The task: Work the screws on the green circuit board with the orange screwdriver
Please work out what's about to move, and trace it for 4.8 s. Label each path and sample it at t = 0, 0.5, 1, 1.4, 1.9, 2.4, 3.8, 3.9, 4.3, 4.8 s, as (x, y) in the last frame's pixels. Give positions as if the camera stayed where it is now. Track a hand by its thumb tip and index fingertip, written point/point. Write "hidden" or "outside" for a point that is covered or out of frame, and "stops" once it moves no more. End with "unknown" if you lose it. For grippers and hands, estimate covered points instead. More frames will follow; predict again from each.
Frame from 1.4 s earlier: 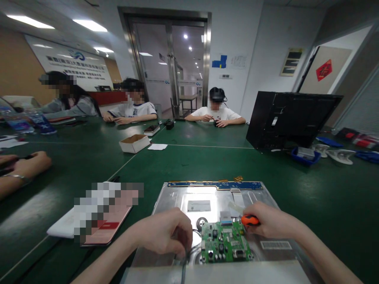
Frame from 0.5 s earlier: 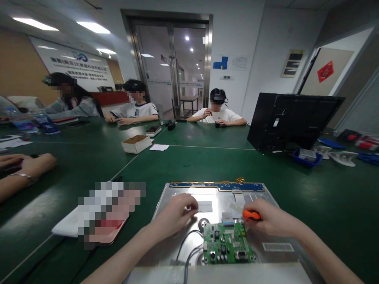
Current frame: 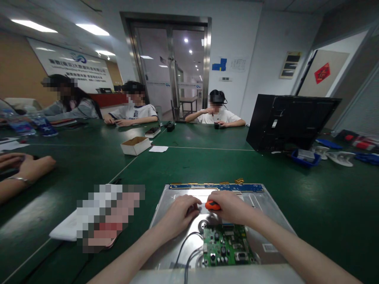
orange and black screwdriver: (214, 206) (228, 216) (239, 271) (239, 227) (235, 207) (239, 265) (252, 199) (249, 201) (246, 204) (245, 206)
green circuit board: (227, 245) (227, 245) (226, 244) (224, 221) (223, 214) (227, 245) stops
left hand: (196, 212)/(201, 209) (195, 213)/(200, 207) (196, 213)/(199, 208) (195, 213)/(199, 209) (195, 212)/(200, 210) (196, 213)/(200, 209) (196, 209)/(199, 210) (197, 212)/(200, 212) (197, 212)/(198, 215) (202, 218)/(206, 223)
right hand: (212, 212)/(210, 210) (222, 226)/(217, 219) (234, 277)/(223, 251) (239, 229)/(229, 223) (231, 210)/(228, 209) (238, 266)/(233, 258) (247, 178)/(235, 197) (245, 179)/(234, 199) stops

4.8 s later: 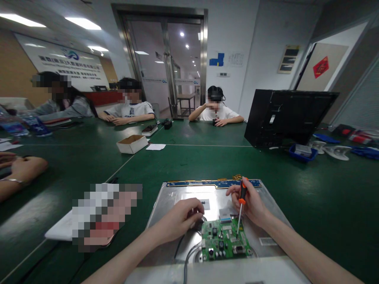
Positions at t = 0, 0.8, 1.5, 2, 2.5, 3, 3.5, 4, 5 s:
orange and black screwdriver: (242, 202) (242, 209) (242, 211) (244, 208) (240, 209) (224, 178) (221, 192) (223, 185) (225, 184)
left hand: (198, 215)/(202, 219) (207, 217)/(210, 223) (204, 218)/(206, 222) (201, 217)/(203, 220) (202, 224)/(204, 227) (202, 219)/(205, 224) (200, 221)/(204, 223) (202, 218)/(203, 223) (203, 222)/(204, 225)
right hand: (241, 177)/(228, 195) (234, 183)/(226, 208) (234, 183)/(224, 207) (238, 181)/(225, 206) (236, 181)/(226, 204) (219, 179)/(224, 181) (220, 195)/(225, 183) (225, 180)/(233, 172) (226, 178)/(238, 170)

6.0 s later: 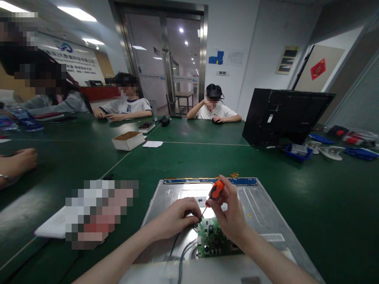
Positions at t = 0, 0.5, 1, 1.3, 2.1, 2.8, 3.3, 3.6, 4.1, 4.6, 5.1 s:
orange and black screwdriver: (213, 195) (210, 200) (208, 200) stops
right hand: (212, 199)/(219, 177) (209, 206)/(214, 183) (208, 208)/(211, 183) (207, 207)/(210, 184) (208, 208)/(210, 183) (208, 208)/(211, 182) (205, 207)/(210, 183) (208, 208)/(213, 180) (205, 207)/(210, 183) stops

